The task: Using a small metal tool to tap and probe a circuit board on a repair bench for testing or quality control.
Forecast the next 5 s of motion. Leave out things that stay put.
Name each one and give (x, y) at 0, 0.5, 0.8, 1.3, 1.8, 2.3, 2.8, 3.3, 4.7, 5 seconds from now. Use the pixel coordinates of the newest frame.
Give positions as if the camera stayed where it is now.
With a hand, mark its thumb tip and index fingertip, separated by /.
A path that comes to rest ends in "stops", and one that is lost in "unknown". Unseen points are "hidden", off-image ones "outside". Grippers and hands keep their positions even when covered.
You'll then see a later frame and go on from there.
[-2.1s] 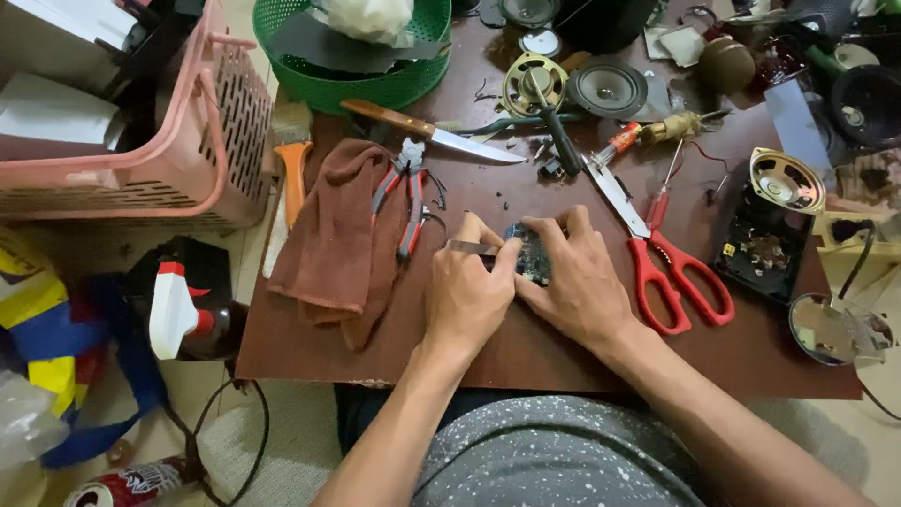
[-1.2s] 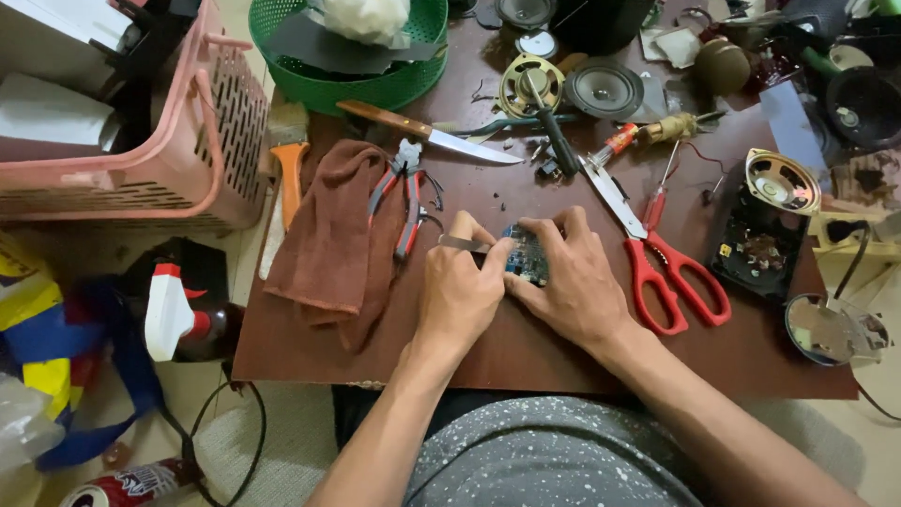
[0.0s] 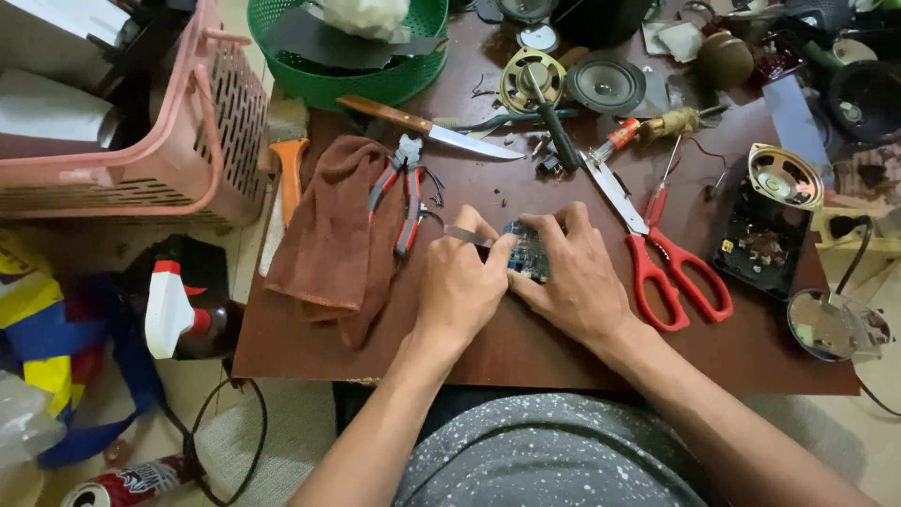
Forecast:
metal tweezers: (473, 238) (469, 230) (477, 232) (484, 231) (460, 234) (466, 237) (460, 230) (486, 260) (460, 228) (461, 225)

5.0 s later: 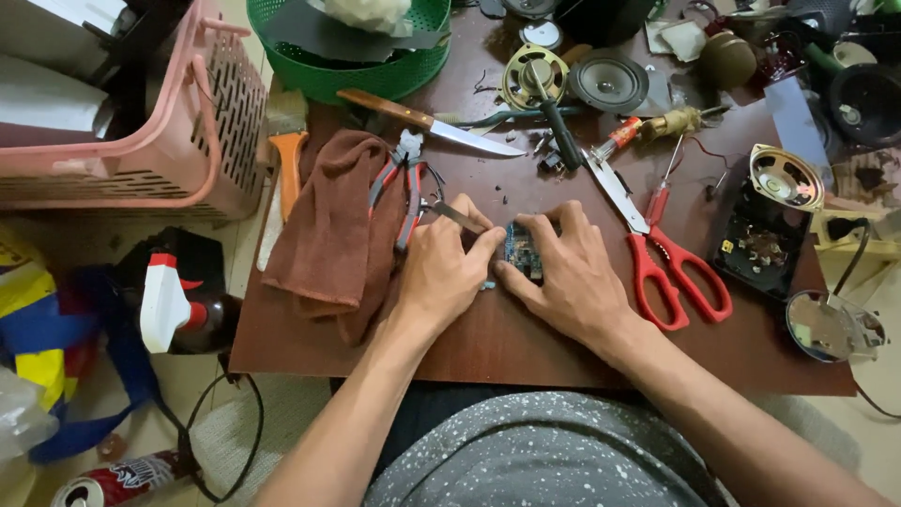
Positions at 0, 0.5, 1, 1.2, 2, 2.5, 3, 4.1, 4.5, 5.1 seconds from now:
metal tweezers: (463, 221) (471, 202) stops

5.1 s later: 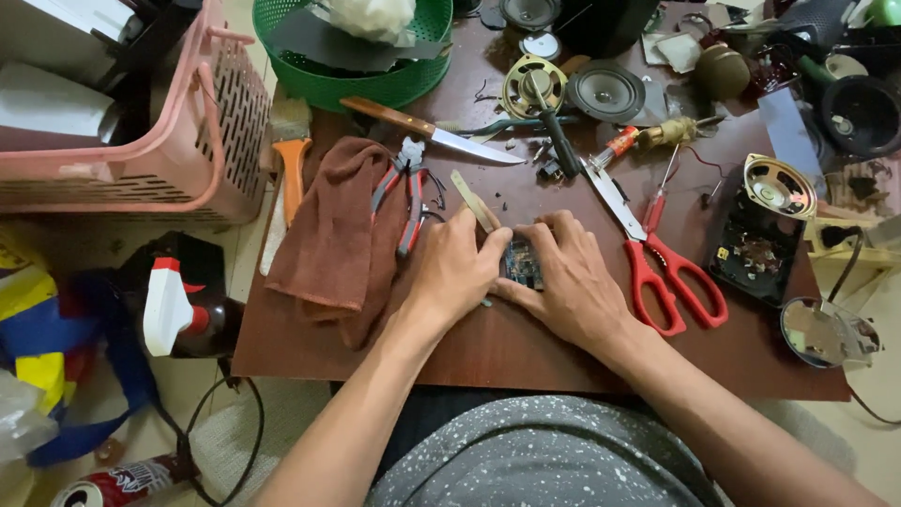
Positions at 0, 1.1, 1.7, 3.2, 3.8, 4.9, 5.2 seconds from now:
metal tweezers: (474, 206) (477, 207) (460, 205) (476, 212) (499, 222) (531, 211) (499, 200)
small blue circuit board: (521, 262) (523, 256) (529, 255) (539, 247) (539, 248) (540, 250) (549, 247)
left hand: (505, 229)/(496, 236) (508, 229)/(497, 238) (505, 220)/(491, 224) (514, 229)/(501, 233) (492, 235)/(498, 218) (527, 248)/(525, 223) (498, 234)/(509, 222)
right hand: (492, 285)/(518, 234) (495, 279)/(522, 230) (497, 277)/(529, 220) (515, 268)/(536, 217) (514, 268)/(537, 217) (520, 272)/(535, 218) (571, 235)/(570, 199)

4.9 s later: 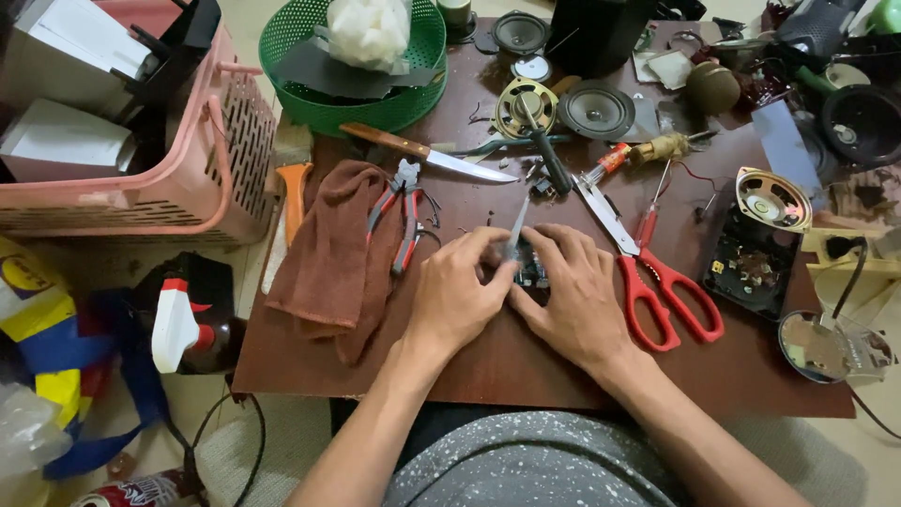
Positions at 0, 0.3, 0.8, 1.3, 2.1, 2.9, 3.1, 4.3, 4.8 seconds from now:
metal tweezers: (517, 228) (485, 218) (455, 257) (483, 266) (471, 273) (482, 289) (491, 293) (503, 297) (508, 306)
left hand: (514, 264)/(512, 239) (485, 251)/(496, 239) (475, 230)/(478, 216) (503, 253)/(494, 248) (501, 262)/(494, 264) (510, 278)/(504, 286) (516, 278)/(508, 287) (515, 280)/(513, 290) (516, 284)/(512, 295)
right hand: (509, 287)/(524, 234) (556, 251)/(556, 215) (523, 293)/(536, 229) (507, 288)/(532, 237) (509, 294)/(531, 240) (512, 294)/(526, 239) stops

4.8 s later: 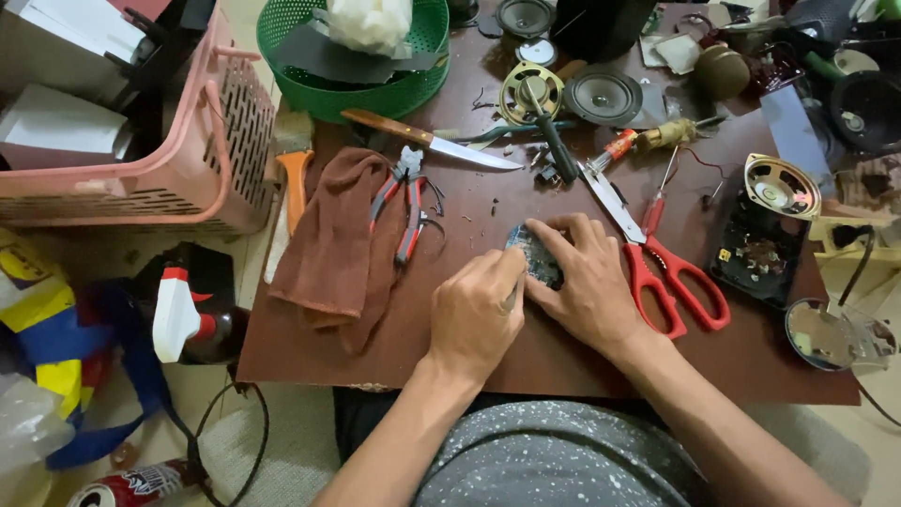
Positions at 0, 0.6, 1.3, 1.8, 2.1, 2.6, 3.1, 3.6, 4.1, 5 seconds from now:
metal tweezers: (512, 293) (506, 285) (505, 289) (506, 287) (493, 291) (498, 291) (502, 287) (487, 286) stops
left hand: (521, 271)/(517, 282) (517, 267)/(516, 277) (519, 270)/(514, 277) (519, 269)/(516, 277) (516, 272)/(510, 280) (517, 267)/(512, 275) (519, 267)/(512, 273) (511, 265)/(503, 274) stops

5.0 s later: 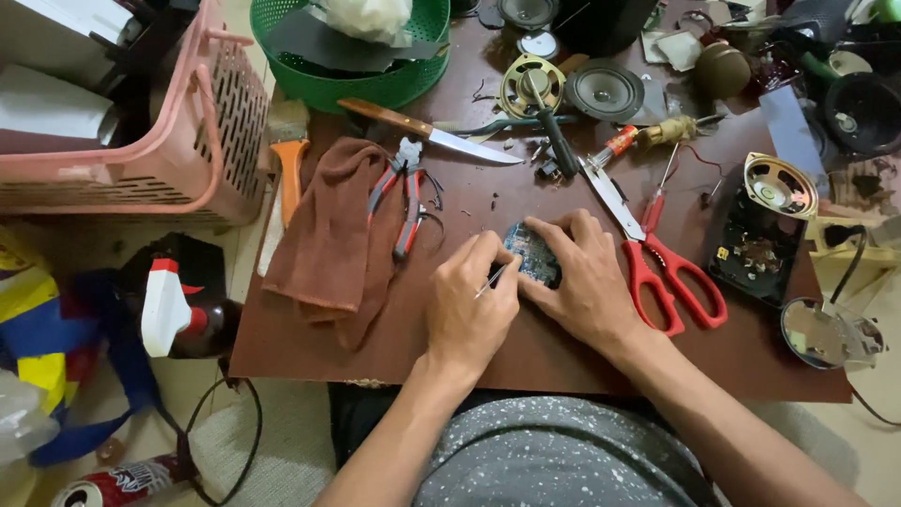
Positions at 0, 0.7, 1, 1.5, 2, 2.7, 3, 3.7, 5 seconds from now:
metal tweezers: (493, 279) (494, 278) (487, 278) (492, 281) (489, 282) (489, 284) (489, 284) (421, 253) (494, 293)
small blue circuit board: (532, 253) (533, 254) (533, 255) (533, 255) (532, 255) (533, 256) (532, 255) (526, 257) (519, 241)
left hand: (515, 260)/(506, 266) (519, 260)/(509, 267) (517, 261)/(506, 268) (517, 261)/(507, 270) (517, 261)/(507, 271) (518, 264)/(506, 273) (519, 263)/(506, 273) (476, 245)/(467, 246) (516, 268)/(513, 268)

